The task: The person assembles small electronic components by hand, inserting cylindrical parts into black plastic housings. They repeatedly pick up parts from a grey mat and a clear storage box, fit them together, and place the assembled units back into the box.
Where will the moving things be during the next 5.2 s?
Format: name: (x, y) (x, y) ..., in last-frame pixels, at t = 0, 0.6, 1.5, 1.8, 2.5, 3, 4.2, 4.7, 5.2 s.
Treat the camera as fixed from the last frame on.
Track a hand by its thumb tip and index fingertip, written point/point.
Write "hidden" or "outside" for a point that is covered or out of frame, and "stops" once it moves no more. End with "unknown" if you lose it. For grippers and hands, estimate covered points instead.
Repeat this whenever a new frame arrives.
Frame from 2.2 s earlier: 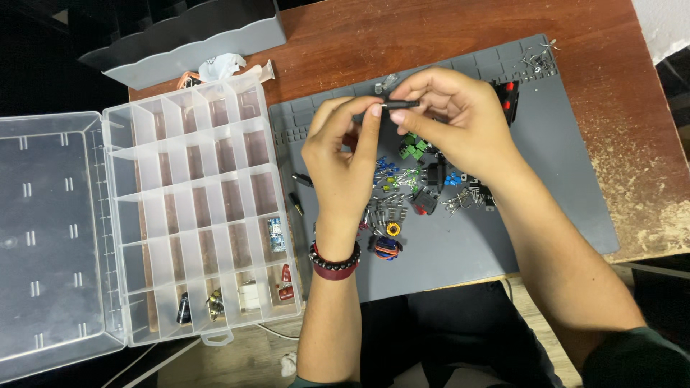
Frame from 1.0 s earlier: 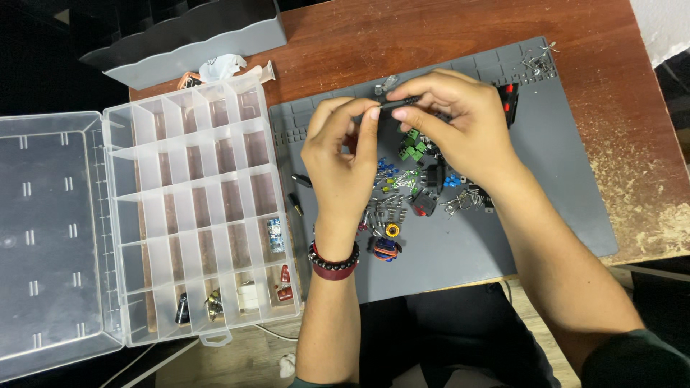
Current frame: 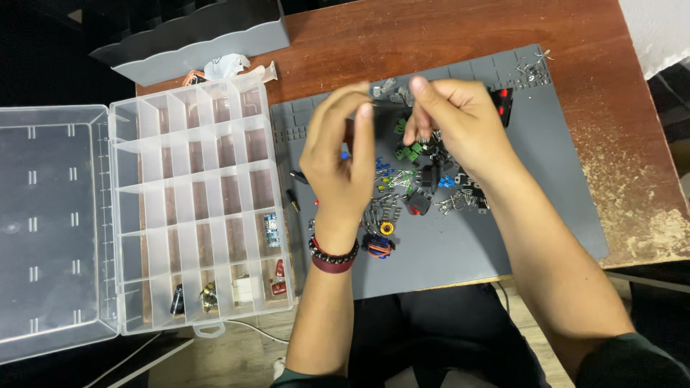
black DC barrel plug: (384, 103) hidden hidden hidden (150, 299) stops
black DC barrel plug: (299, 177) (299, 177) (299, 177) (299, 177) (338, 149) (377, 122) (389, 90) (402, 85) (403, 88)
left hand: (361, 104)/(372, 97) (138, 310)/(147, 290) (130, 307)/(125, 305) (106, 306)/(113, 306) (276, 196)/(304, 188) (396, 130)/(384, 109) (380, 93)/(377, 81) (378, 92)/(383, 86) (384, 91)/(385, 83)
right hand: (417, 76)/(420, 130) (400, 91)/(411, 129) (397, 95)/(408, 129) (401, 96)/(412, 129) (401, 88)/(409, 125) (418, 74)/(401, 98) (407, 90)/(398, 82) (419, 80)/(407, 79) (408, 86)/(408, 75)

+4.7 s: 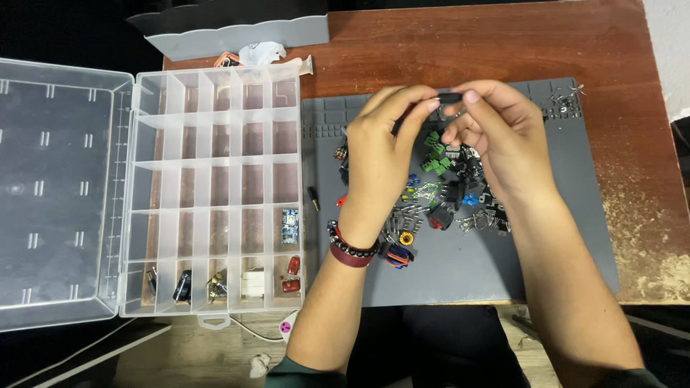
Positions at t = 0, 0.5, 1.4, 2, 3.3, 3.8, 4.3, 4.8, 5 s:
black DC barrel plug: (447, 98) (449, 101) (457, 111) (454, 109) (448, 107) (452, 99) (448, 101) (449, 102) (453, 97)
left hand: (430, 102)/(435, 96) (437, 102)/(439, 94) (446, 108)/(446, 112) (443, 104)/(446, 102) (432, 99)/(424, 138) (427, 95)/(439, 96) (437, 104)/(439, 93) (432, 99)/(433, 93) (437, 104)/(437, 95)
right hand: (468, 95)/(455, 92) (456, 100)/(456, 89) (469, 91)/(457, 136) (463, 92)/(459, 144) (449, 113)/(455, 101) (454, 103)/(454, 86) (459, 100)/(455, 90) (450, 110)/(459, 85) (454, 107)/(460, 87)

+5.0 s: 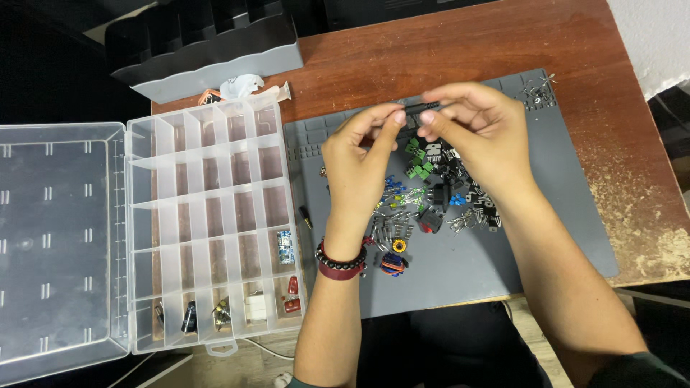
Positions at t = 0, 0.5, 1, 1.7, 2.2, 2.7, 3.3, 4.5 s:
left hand: (404, 116)/(403, 108) (404, 115)/(406, 101) (398, 116)/(408, 104) (399, 114)/(401, 99) (398, 113)/(400, 99) (394, 111)/(399, 106) (398, 113)/(405, 111) (421, 122)/(416, 101)
right hand: (422, 116)/(425, 97) (418, 128)/(422, 103) (419, 125)/(426, 105) (422, 121)/(426, 92) (419, 123)/(422, 96) (418, 123)/(428, 97) (431, 111)/(435, 126) (443, 99)/(429, 108)

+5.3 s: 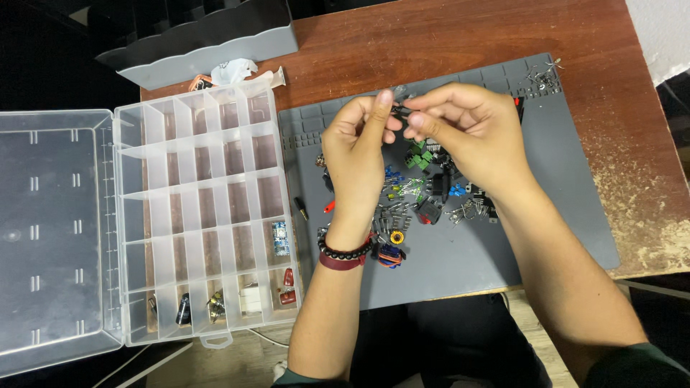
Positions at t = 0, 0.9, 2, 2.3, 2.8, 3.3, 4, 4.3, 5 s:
black DC barrel plug: (401, 112) (409, 103) (418, 98) (405, 104) (428, 101) (420, 95) (394, 88) (277, 224) (151, 312)
left hand: (385, 95)/(397, 119) (405, 96)/(402, 88) (400, 98)/(406, 98) (384, 93)/(391, 100) (421, 111)/(414, 90) (395, 98)/(406, 99) (398, 105)/(389, 82) (276, 248)/(248, 228) (133, 317)/(126, 321)
right hand: (410, 120)/(409, 106) (405, 116)/(405, 101) (429, 87)/(426, 104) (406, 108)/(406, 93) (448, 79)/(435, 110) (420, 101)/(423, 91) (468, 70)/(425, 113) (444, 77)/(424, 111) (454, 71)/(426, 113)

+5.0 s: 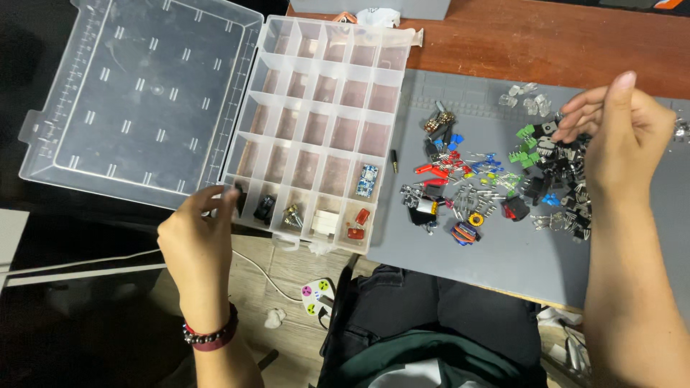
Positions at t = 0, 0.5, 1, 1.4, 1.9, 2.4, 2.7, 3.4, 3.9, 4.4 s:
black audio plug with gold tip: (394, 161) (394, 161) (400, 155) (405, 150) (472, 125) (562, 91) (550, 97) (554, 99) stops
left hand: (234, 191)/(223, 194) (392, 145)/(394, 133) (382, 153)/(391, 152) (389, 153)/(393, 157) (444, 152)/(471, 139) (564, 93)/(563, 87) (556, 87)/(559, 95) (555, 90)/(544, 109) (550, 90)/(541, 109) (549, 89)/(542, 108)
right hand: (626, 74)/(565, 110) (631, 73)/(574, 106) (640, 70)/(579, 107) (616, 75)/(573, 112) (560, 98)/(547, 107) (577, 88)/(567, 87) (559, 97)/(558, 87) (561, 96)/(548, 115) (542, 109)/(558, 98) (551, 108)/(573, 77)

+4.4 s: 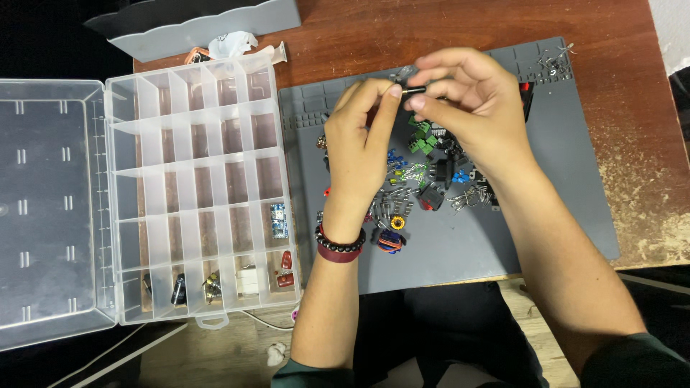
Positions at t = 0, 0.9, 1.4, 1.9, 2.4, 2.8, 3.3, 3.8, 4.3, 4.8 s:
left hand: (395, 91)/(400, 109) (396, 92)/(401, 108) (394, 92)/(399, 108) (392, 90)/(397, 107) (395, 91)/(397, 108) (399, 91)/(406, 92) (384, 88)/(393, 88) (393, 90)/(402, 89) stops
right hand: (412, 103)/(420, 66) (410, 104)/(423, 87) (415, 96)/(420, 81) (415, 101)/(428, 75) (416, 100)/(429, 74) (418, 91)/(426, 74) (417, 87)/(410, 87) (438, 70)/(407, 122) (403, 103)/(418, 85) (414, 88)/(410, 97)

